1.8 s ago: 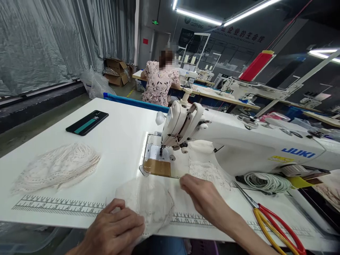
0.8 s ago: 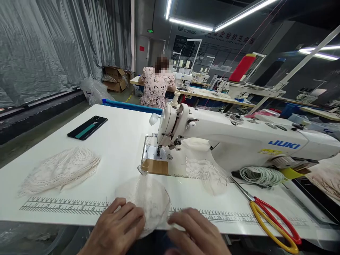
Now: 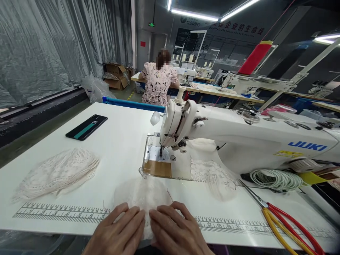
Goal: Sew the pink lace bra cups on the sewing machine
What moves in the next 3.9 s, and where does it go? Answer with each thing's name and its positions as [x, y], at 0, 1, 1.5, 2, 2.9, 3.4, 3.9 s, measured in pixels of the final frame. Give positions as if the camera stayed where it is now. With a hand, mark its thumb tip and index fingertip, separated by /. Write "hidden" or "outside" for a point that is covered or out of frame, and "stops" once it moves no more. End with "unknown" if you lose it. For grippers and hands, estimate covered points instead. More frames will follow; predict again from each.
pale pink lace bra cup: [143, 202] [154, 181] [159, 151] [158, 150] [157, 149] [155, 144] [152, 165]
right hand: [154, 229]/[151, 223] [161, 189]/[162, 179] [171, 153]/[168, 152] [177, 153]/[174, 157] [167, 168]/[167, 160] [171, 165]/[171, 159] [169, 167]/[169, 166]

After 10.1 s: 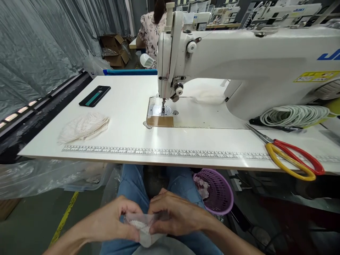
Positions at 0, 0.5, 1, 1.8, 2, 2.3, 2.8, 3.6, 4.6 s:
pale pink lace bra cup: [144, 229] [141, 226] [136, 224] [132, 222] [131, 223] [134, 219] [133, 206] [145, 213] [144, 221]
left hand: [141, 240]/[142, 233] [137, 228]/[135, 234] [128, 226]/[120, 228] [124, 216]/[115, 216] [127, 219]/[116, 219] [130, 212]/[120, 217] [138, 186]/[133, 193] [140, 214]/[135, 216] [139, 228]/[142, 228]
right hand: [150, 236]/[154, 227] [156, 233]/[155, 220] [158, 221]/[155, 201] [153, 217]/[150, 199] [144, 239]/[134, 197] [143, 233]/[147, 216] [131, 222]/[136, 192] [152, 212]/[152, 210] [149, 225]/[150, 220]

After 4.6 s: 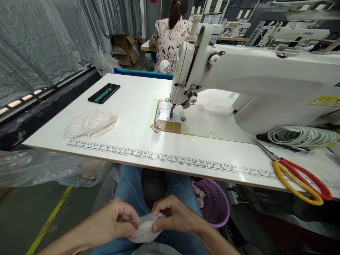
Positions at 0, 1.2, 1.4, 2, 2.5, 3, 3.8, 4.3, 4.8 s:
pale pink lace bra cup: [145, 229] [146, 227] [146, 225] [147, 229] [152, 228] [144, 231] [141, 235] [151, 235] [149, 240]
left hand: [140, 236]/[142, 236] [146, 228]/[142, 233] [147, 228]/[142, 230] [148, 227]/[144, 232] [150, 228]/[146, 235] [144, 230]/[144, 235] [134, 241]/[138, 243] [144, 253]/[145, 246] [144, 250]/[146, 248]
right hand: [151, 234]/[151, 228] [153, 233]/[156, 226] [151, 226]/[155, 224] [152, 230]/[152, 224] [155, 219]/[154, 222] [151, 229]/[151, 226] [155, 219]/[157, 218] [153, 228]/[154, 225] [158, 243]/[158, 233]

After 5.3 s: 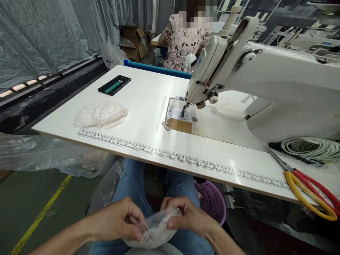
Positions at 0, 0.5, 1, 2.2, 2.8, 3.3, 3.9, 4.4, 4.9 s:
pale pink lace bra cup: [154, 231] [148, 230] [151, 230] [150, 225] [154, 229] [154, 233] [154, 235] [140, 185] [139, 87]
left hand: [144, 241]/[149, 237] [139, 240]/[145, 234] [144, 239]/[147, 234] [144, 226]/[146, 228] [147, 236]/[145, 234] [145, 240]/[143, 237] [142, 237]/[137, 237] unknown
right hand: [167, 228]/[167, 223] [163, 228]/[164, 222] [163, 228]/[164, 223] [163, 225]/[163, 220] [164, 232]/[161, 223] [168, 243]/[159, 228] [168, 245]/[156, 222] [153, 183]/[150, 182] [152, 71]/[151, 78]

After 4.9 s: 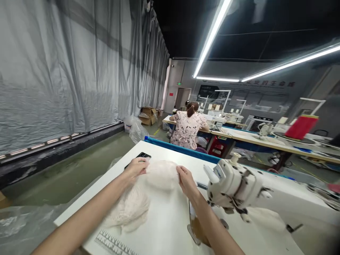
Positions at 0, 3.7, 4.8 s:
left hand: [152, 162]/[151, 162] outside/[302, 249] outside
right hand: [174, 163]/[172, 166] outside outside

